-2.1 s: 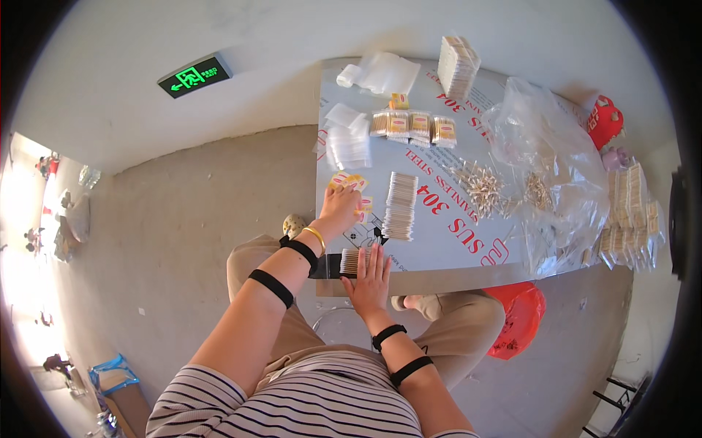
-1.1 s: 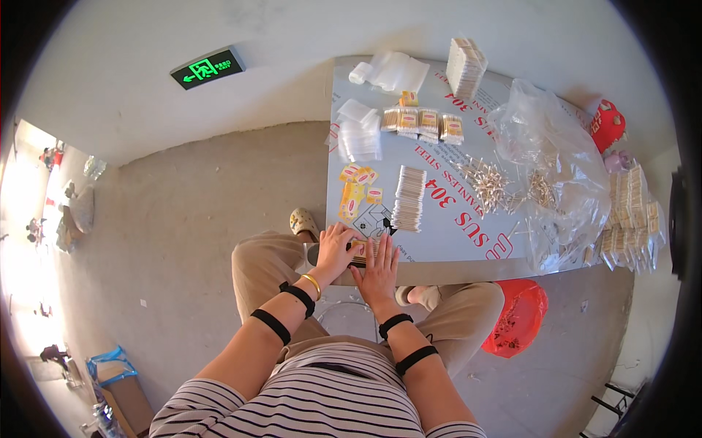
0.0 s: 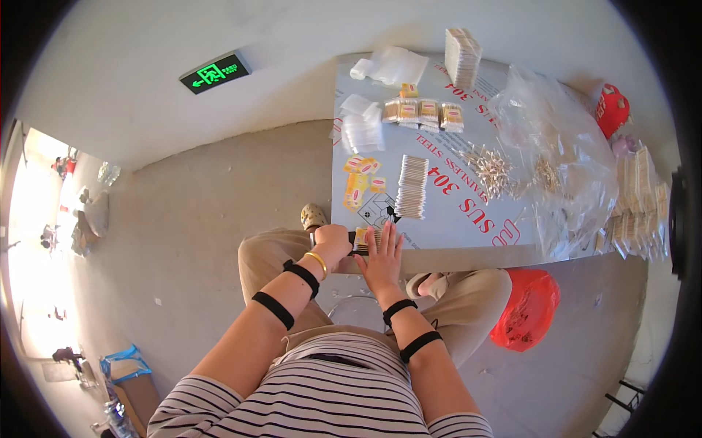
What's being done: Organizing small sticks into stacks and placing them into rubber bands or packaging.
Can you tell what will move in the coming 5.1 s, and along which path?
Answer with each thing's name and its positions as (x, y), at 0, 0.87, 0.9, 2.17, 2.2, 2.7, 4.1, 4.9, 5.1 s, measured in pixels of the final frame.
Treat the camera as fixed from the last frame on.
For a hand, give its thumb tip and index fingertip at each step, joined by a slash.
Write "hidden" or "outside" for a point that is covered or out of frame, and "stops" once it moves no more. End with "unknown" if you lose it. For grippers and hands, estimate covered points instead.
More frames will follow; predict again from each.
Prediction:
yellow paper label: (361, 235) hidden hidden (342, 244) (342, 244) (339, 245) (343, 242) (331, 243) (331, 243)
bunch of cotton swabs: (366, 241) (349, 241) (350, 241) (348, 249) (348, 249) (346, 248) (348, 245) (336, 247) (335, 246)
small clear plastic bag: (348, 241) (339, 241) (339, 241) (318, 242) (317, 242) (317, 243) (331, 244) (321, 242) (322, 242)
left hand: (346, 247)/(338, 243) (344, 242)/(335, 245) (343, 242)/(335, 245) (331, 234)/(337, 247) (332, 234)/(338, 247) (337, 237)/(339, 241) (331, 236)/(330, 239) (336, 243)/(322, 227) (335, 243)/(322, 228)
right hand: (355, 256)/(371, 227) (329, 262)/(343, 231) (327, 262)/(342, 231) (343, 268)/(358, 233) (343, 268)/(357, 234) (348, 263)/(360, 232) (356, 266)/(364, 236) (406, 233)/(411, 214) (407, 229)/(411, 215)

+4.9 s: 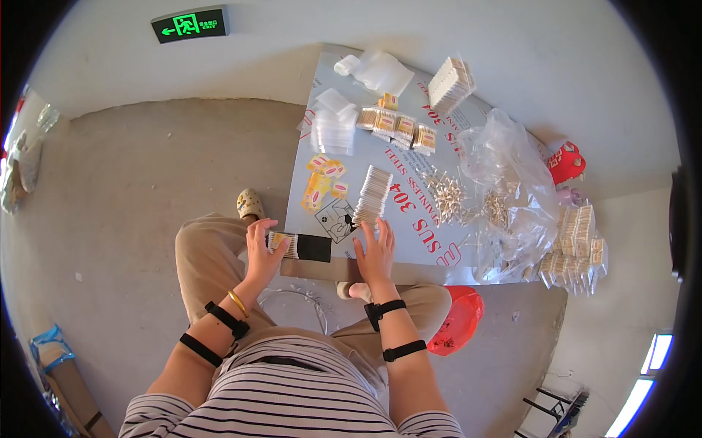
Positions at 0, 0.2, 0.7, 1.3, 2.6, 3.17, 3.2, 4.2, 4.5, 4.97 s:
bunch of cotton swabs: (367, 215) (368, 214) (366, 215) (366, 215) (365, 220) (367, 227) (368, 227) (363, 228) stops
left hand: (286, 243)/(274, 223) (285, 243)/(274, 225) (284, 243)/(274, 227) (286, 243)/(274, 227) (304, 248)/(297, 228) (360, 240)/(361, 214) (359, 240)/(360, 215) (358, 244)/(347, 209) (357, 250)/(355, 218) (351, 244)/(344, 212)
right hand: (356, 241)/(365, 223) (358, 237)/(364, 224) (364, 230)/(365, 220) (368, 223)/(367, 214) (371, 222)/(369, 216) (387, 243)/(389, 227) (384, 244)/(388, 227) (347, 245)/(367, 219) stops

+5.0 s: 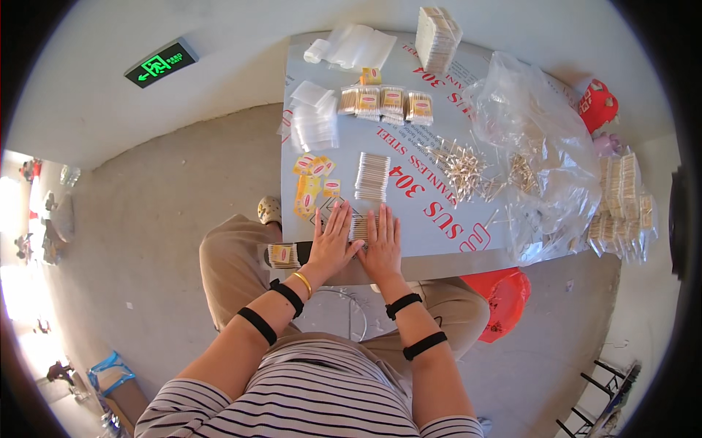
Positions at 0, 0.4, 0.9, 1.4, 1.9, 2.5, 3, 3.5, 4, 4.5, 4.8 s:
yellow paper label: (281, 254) (281, 254) (284, 250) (286, 247) (296, 250) (293, 251) stops
bunch of cotton swabs: (362, 227) (363, 228) (363, 230) (339, 240) (318, 249) (313, 251) (302, 253) (310, 253) (301, 256) stops
left hand: (361, 241)/(347, 208) (363, 244)/(354, 210) (317, 240)/(311, 219) (269, 238)/(261, 235) (281, 229)/(281, 246) (278, 229)/(284, 249) (275, 229)/(280, 247) (273, 239)/(278, 255) (276, 240)/(278, 254) (273, 238)/(283, 254) (274, 233)/(281, 250)

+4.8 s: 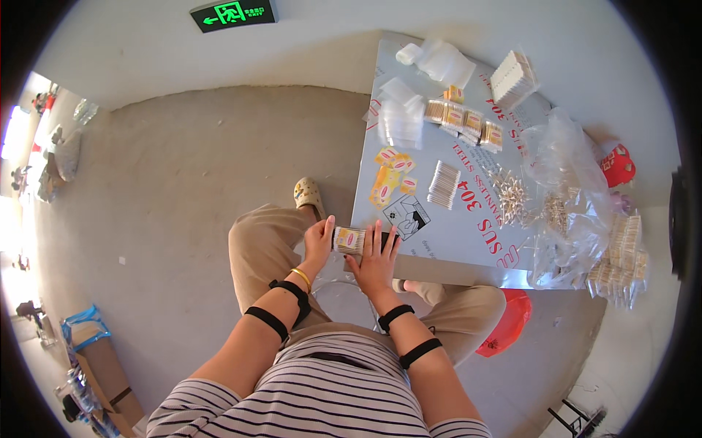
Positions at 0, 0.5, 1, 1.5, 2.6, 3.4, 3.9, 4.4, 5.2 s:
bunch of cotton swabs: (442, 192) (442, 192) (442, 192) (445, 191) (442, 190) (440, 192) (439, 194) (442, 200) (437, 206)
left hand: (331, 216)/(330, 234) (338, 217)/(330, 230) (332, 216)/(323, 210) (345, 219)/(339, 210) (343, 224)/(338, 215) (341, 225)/(338, 217) (352, 229)/(348, 219) (431, 216)/(432, 196) (421, 222)/(415, 188)
right hand: (347, 258)/(372, 227) (348, 257)/(373, 227) (427, 226)/(439, 203) (428, 218)/(438, 198) (439, 199)/(441, 189) (444, 195)/(443, 187) (444, 196)/(442, 188) (465, 215)/(463, 203) (427, 226)/(448, 199)

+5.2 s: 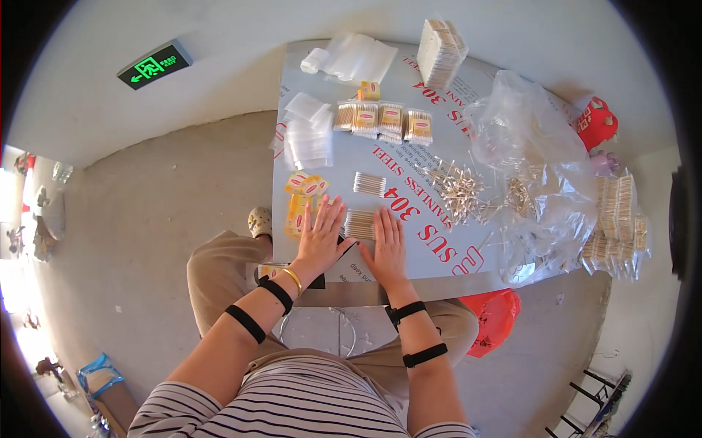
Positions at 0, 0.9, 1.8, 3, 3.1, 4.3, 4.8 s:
bunch of cotton swabs: (360, 224) (360, 224) (343, 237) (300, 271) (300, 271) (296, 275) (290, 276)
left hand: (354, 241)/(341, 205) (363, 240)/(353, 205) (258, 266)/(242, 246) (263, 246)/(274, 261) (263, 246)/(273, 261) (268, 255)/(269, 269) (269, 254)/(274, 267)
right hand: (361, 243)/(378, 211) (353, 240)/(371, 209) (338, 254)/(354, 219) (296, 287)/(308, 254) (295, 287)/(307, 254) (296, 291)/(309, 257) (288, 291)/(303, 258)

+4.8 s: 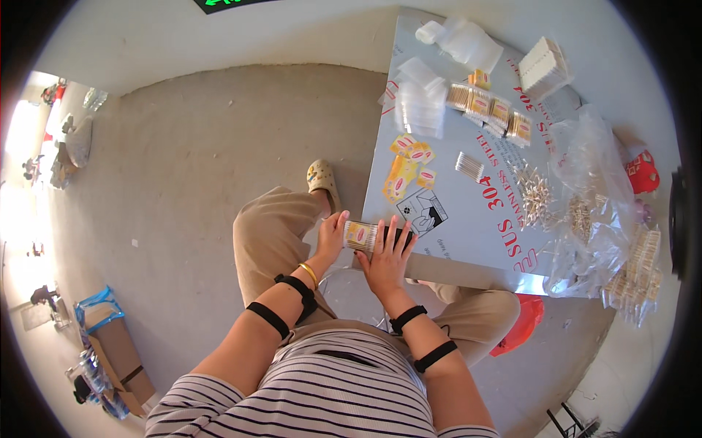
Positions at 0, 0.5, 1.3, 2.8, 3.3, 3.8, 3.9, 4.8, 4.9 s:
left hand: (346, 211)/(344, 226) (339, 206)/(341, 225) (351, 212)/(346, 226) (385, 215)/(376, 225) (385, 216)/(377, 227) (388, 217)/(381, 228) (388, 219)/(381, 230) (399, 227)/(392, 236) (404, 227)/(396, 236)

